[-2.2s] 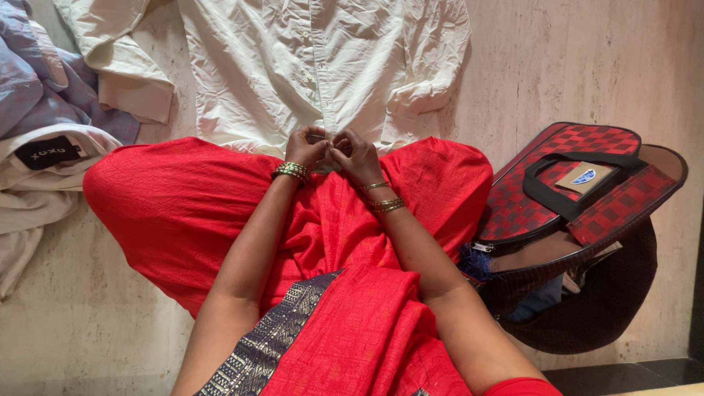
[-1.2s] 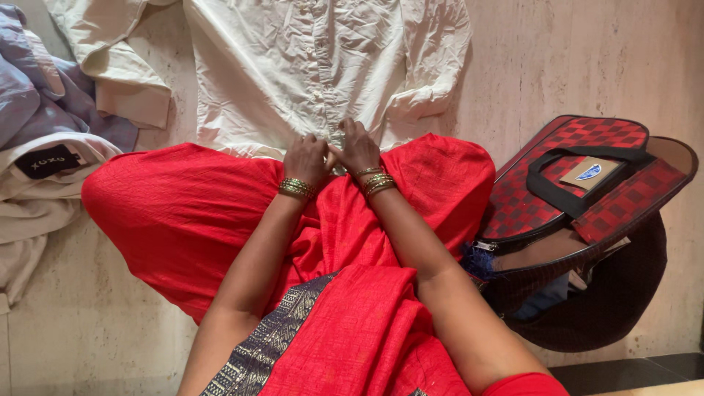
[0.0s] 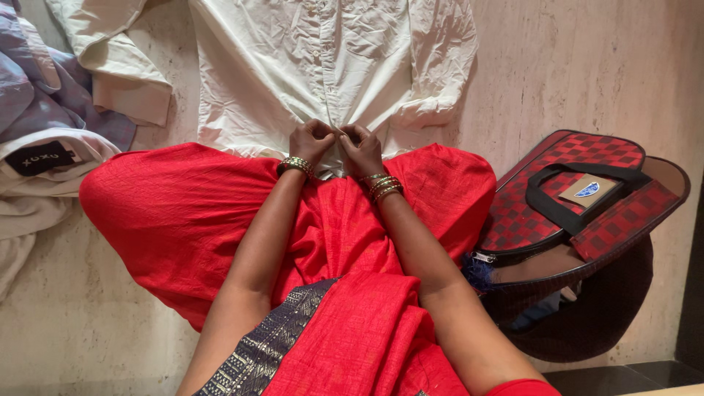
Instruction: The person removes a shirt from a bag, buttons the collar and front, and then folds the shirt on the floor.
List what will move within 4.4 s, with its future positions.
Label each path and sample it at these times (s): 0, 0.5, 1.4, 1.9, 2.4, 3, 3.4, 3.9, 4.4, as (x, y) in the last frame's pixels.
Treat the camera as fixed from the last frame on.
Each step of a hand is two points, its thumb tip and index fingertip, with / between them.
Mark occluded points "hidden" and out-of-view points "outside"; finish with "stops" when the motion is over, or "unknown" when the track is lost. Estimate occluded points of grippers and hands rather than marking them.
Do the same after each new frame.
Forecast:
pale cream button-up shirt: (324, 66) (323, 66) (324, 69) (321, 68) (321, 65) (357, 133) (340, 154) (327, 129) (320, 131)
left hand: (333, 134)/(329, 132) (329, 132)/(331, 127) (330, 129)/(329, 121) (328, 135)/(326, 125) (274, 157)/(274, 155) (234, 309)/(254, 295) (349, 215)/(345, 209) (313, 167)/(312, 156) (319, 158)/(317, 151)
right hand: (341, 136)/(342, 131) (342, 135)/(341, 130) (335, 137)/(341, 132) (341, 141)/(346, 132) (389, 155)/(388, 148) (576, 237)/(567, 229) (457, 187)/(445, 165) (326, 175)/(341, 155) (335, 157)/(339, 155)

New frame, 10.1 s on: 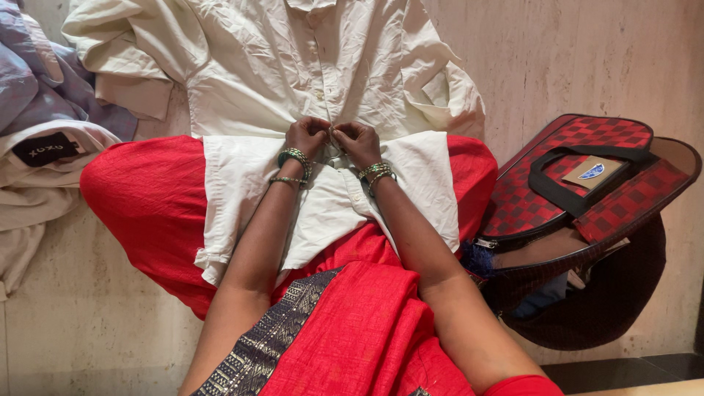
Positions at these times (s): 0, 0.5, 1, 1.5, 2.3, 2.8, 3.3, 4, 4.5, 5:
pale cream button-up shirt: (329, 124) (328, 125) (326, 127) (327, 137) (331, 144) (330, 145) (329, 145) (327, 147) (328, 148) (329, 154)
left hand: (324, 132)/(327, 126) (327, 129)/(327, 125) (323, 129)/(321, 120) (340, 162)/(340, 160) (328, 133)/(326, 130) (328, 132)/(326, 130) (323, 130)/(322, 125) (321, 127)/(317, 119) (331, 145)/(330, 137) (324, 129)/(327, 126)

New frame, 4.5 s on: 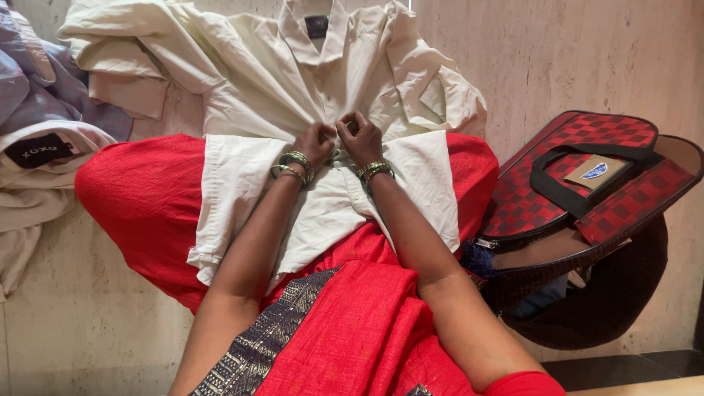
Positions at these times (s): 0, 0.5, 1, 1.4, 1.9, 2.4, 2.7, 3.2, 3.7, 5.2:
left hand: (334, 142)/(333, 133) (327, 126)/(330, 123) (328, 128)/(325, 124) (328, 126)/(326, 123) (328, 124)/(325, 122) (328, 117)/(329, 119) (330, 121)/(328, 122) (326, 119)/(325, 119) stops
right hand: (337, 125)/(344, 123) (341, 132)/(345, 122) (335, 129)/(339, 127) (336, 128)/(337, 124) (331, 126)/(333, 122) (328, 129)/(334, 124) (329, 131)/(334, 122) (326, 131)/(333, 122) (326, 132)/(333, 124) (354, 126)/(341, 120)

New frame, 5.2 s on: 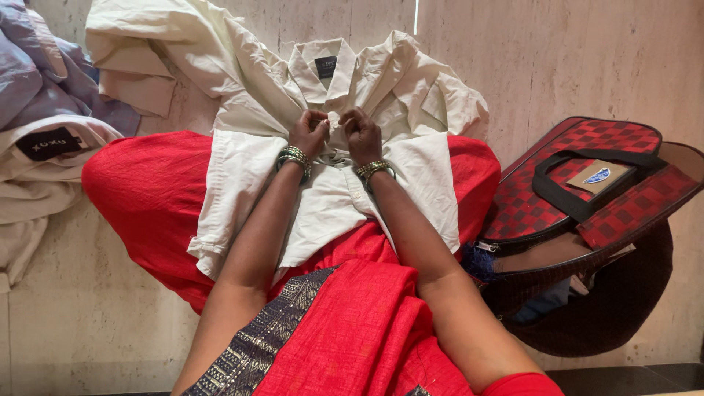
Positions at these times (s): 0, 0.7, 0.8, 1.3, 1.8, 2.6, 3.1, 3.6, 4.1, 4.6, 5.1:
pale cream button-up shirt: (333, 155) (315, 159) (324, 160) (343, 142) (353, 160) (353, 230) (403, 237) (346, 19) outside (374, 7) (348, 23)
left hand: (326, 122)/(324, 120) (225, 222)/(198, 221) (273, 231)/(257, 234) (303, 149)/(302, 155) (181, 112)/(199, 99) (234, 47)/outside outside unknown
right hand: (355, 128)/(343, 123) (320, 131)/(329, 112) (315, 157)/(312, 146) (420, 223)/(411, 210) (475, 271)/(466, 260) (683, 210)/outside unknown

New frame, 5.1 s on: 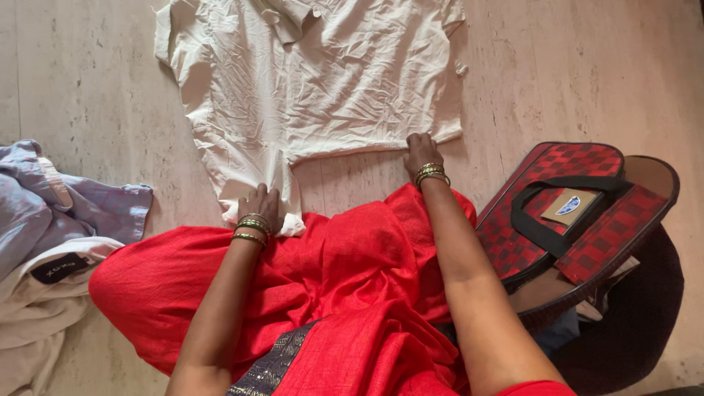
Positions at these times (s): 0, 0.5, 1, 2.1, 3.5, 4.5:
pale cream button-up shirt: (319, 77) (320, 98) (334, 74) stops
left hand: (280, 213)/(273, 195) (285, 184)/(274, 177) (283, 148)/(256, 124) (279, 148)/(255, 127) (281, 145)/(257, 125) (280, 151)/(257, 131)
right hand: (406, 156)/(410, 141) (413, 151)/(424, 141) (478, 114)/(477, 108) (481, 102)/(493, 100) (472, 79)/(475, 70) (487, 71)/(489, 62)

